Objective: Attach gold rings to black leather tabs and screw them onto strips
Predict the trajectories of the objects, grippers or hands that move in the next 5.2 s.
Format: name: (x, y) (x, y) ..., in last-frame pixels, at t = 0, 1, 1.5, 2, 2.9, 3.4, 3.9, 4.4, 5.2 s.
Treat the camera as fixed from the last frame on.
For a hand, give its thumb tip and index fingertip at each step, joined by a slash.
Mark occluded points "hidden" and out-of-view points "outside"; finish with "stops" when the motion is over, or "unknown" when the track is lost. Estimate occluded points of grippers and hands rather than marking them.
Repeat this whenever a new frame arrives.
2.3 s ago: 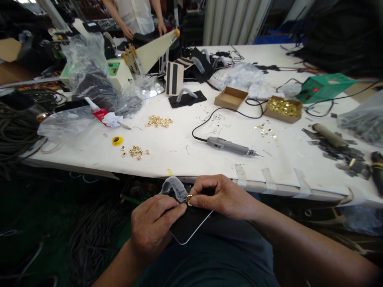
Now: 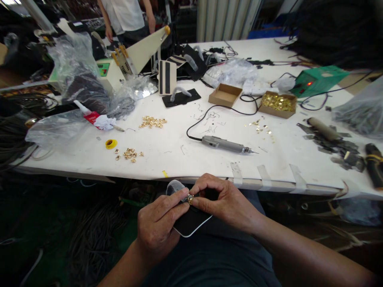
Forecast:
black and beige striped leather panel with wrapped handle: (188, 210) (190, 210) (196, 223) (202, 235) (208, 228) (207, 220) (200, 207) (182, 194) (191, 179)
gold ring fitting: (190, 199) (193, 201) (200, 211) (208, 213) (211, 216) (208, 209) (203, 201) hidden hidden
left hand: (180, 213)/(190, 206) (184, 210)/(192, 207) (187, 222)/(196, 216) (193, 224)/(201, 222) (199, 226)/(207, 217) (196, 218)/(208, 213) (197, 207)/(204, 206) (197, 165)/(194, 163) (193, 162)/(192, 160)
right hand: (191, 200)/(193, 198) (203, 206)/(186, 200) (214, 220)/(198, 219) (213, 214)/(211, 214) (218, 215)/(213, 225) (221, 240)/(207, 214) (210, 209)/(202, 205) (200, 161)/(209, 168) (200, 158)/(204, 161)

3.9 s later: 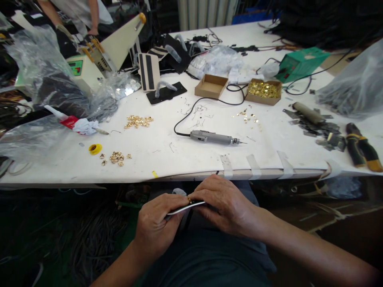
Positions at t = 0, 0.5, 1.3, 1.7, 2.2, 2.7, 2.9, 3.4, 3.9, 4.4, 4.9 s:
black and beige striped leather panel with wrapped handle: (187, 206) (170, 194) (181, 177) (181, 176) (177, 181) (180, 178) (181, 175) (178, 180) stops
small gold screw: hidden hidden hidden hidden hidden hidden hidden hidden (260, 129) (196, 149) (180, 154)
left hand: (184, 206)/(191, 204) (184, 162)/(181, 160) (182, 159)/(181, 157) (182, 158)/(179, 146) (182, 158)/(183, 154) (183, 159)/(186, 155) (184, 159)/(185, 155) (183, 158)/(185, 153) (182, 159)/(183, 153) stops
right hand: (196, 207)/(189, 204) (186, 158)/(197, 164) (188, 155)/(192, 157) (188, 154)/(190, 158) (186, 154)/(191, 157) (221, 138)/(220, 138) (267, 127)/(264, 129) (263, 129)/(262, 132) (261, 129)/(263, 131) (198, 148)/(199, 152) (182, 155)/(182, 157)

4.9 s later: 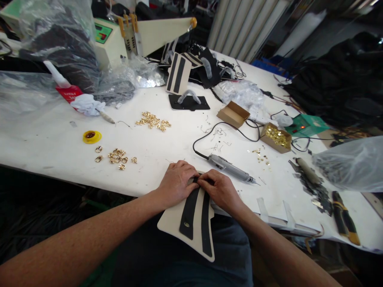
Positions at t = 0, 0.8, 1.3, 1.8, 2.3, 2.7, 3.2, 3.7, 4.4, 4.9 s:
gray corded electric screwdriver: (230, 169) (230, 169) (230, 169) (236, 160) (248, 157) (240, 160) (235, 161) (225, 160) (226, 161) (229, 155)
right hand: (201, 181)/(199, 183) (199, 179)/(201, 181) (214, 173)/(213, 171) (237, 166)/(231, 160) (220, 155)/(225, 167) (208, 159)/(211, 170) (205, 160)/(211, 169) (195, 164)/(205, 170) (195, 172)/(206, 171) (200, 161)/(209, 166)

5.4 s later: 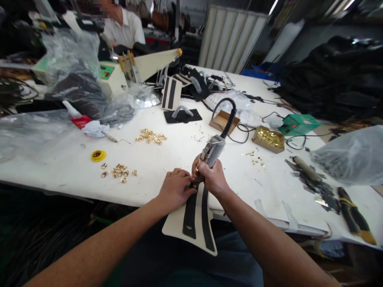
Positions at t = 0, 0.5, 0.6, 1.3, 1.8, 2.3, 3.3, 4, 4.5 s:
black and beige striped leather panel with wrapped handle: (191, 214) (189, 213) (189, 213) (186, 222) (197, 231) (196, 247) (217, 223) (203, 220) (203, 231)
gold ring fitting: hidden hidden hidden (194, 208) (204, 213) (209, 201) (218, 178) (195, 179) hidden
gray corded electric screwdriver: (210, 156) (216, 167) (216, 168) (222, 170) stops
left hand: (194, 189)/(195, 182) (195, 192)/(193, 191) (195, 193)/(194, 190) (183, 199)/(182, 197) (200, 218)/(202, 211) (198, 215)/(203, 209) (204, 212)/(209, 200) (206, 219)/(204, 228) (208, 218)/(206, 220)
right hand: (197, 163)/(199, 172) (221, 174)/(223, 164) (222, 178)/(225, 170) (189, 245)/(188, 238) (202, 219)/(204, 214) (210, 223)/(203, 219) (231, 200)/(222, 201) (206, 243)/(202, 235) (216, 243)/(210, 235)

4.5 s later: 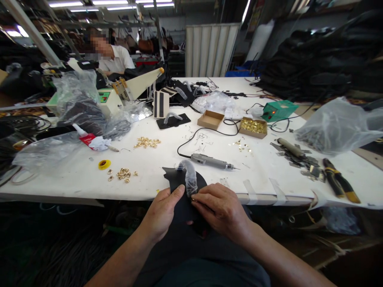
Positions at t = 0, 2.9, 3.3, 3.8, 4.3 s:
black and beige striped leather panel with wrapped handle: (174, 120) (167, 114) (145, 137) (116, 223) (119, 233)
left hand: (187, 186)/(191, 192) (176, 157)/(178, 158) (152, 164)/(160, 160) (110, 213)/(117, 208) (114, 219)/(122, 215)
right hand: (195, 202)/(192, 199) (168, 115)/(165, 111) (157, 135)/(153, 130) (131, 176)/(129, 175) (132, 173)/(132, 173)

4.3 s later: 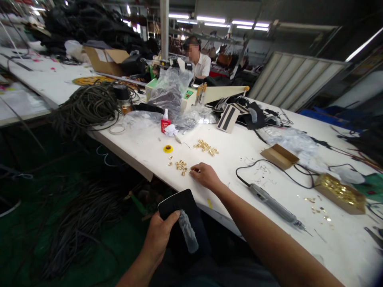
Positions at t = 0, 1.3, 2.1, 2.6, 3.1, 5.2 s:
black and beige striped leather panel with wrapped handle: (185, 228) (231, 230) (256, 248) (261, 247) (261, 247) (266, 230)
gold ring fitting: (191, 171) (236, 225) (251, 241) (256, 243) (260, 244) hidden
left hand: (181, 210)/(180, 208) (233, 227)/(229, 222) (256, 249)/(257, 240) (260, 253)/(261, 243) (266, 260)/(260, 246) (267, 209)/(252, 197)
right hand: (191, 171)/(190, 171) (247, 231)/(247, 236) (265, 249)/(267, 257) (273, 254)/(276, 256) (276, 260)/(277, 254) unknown

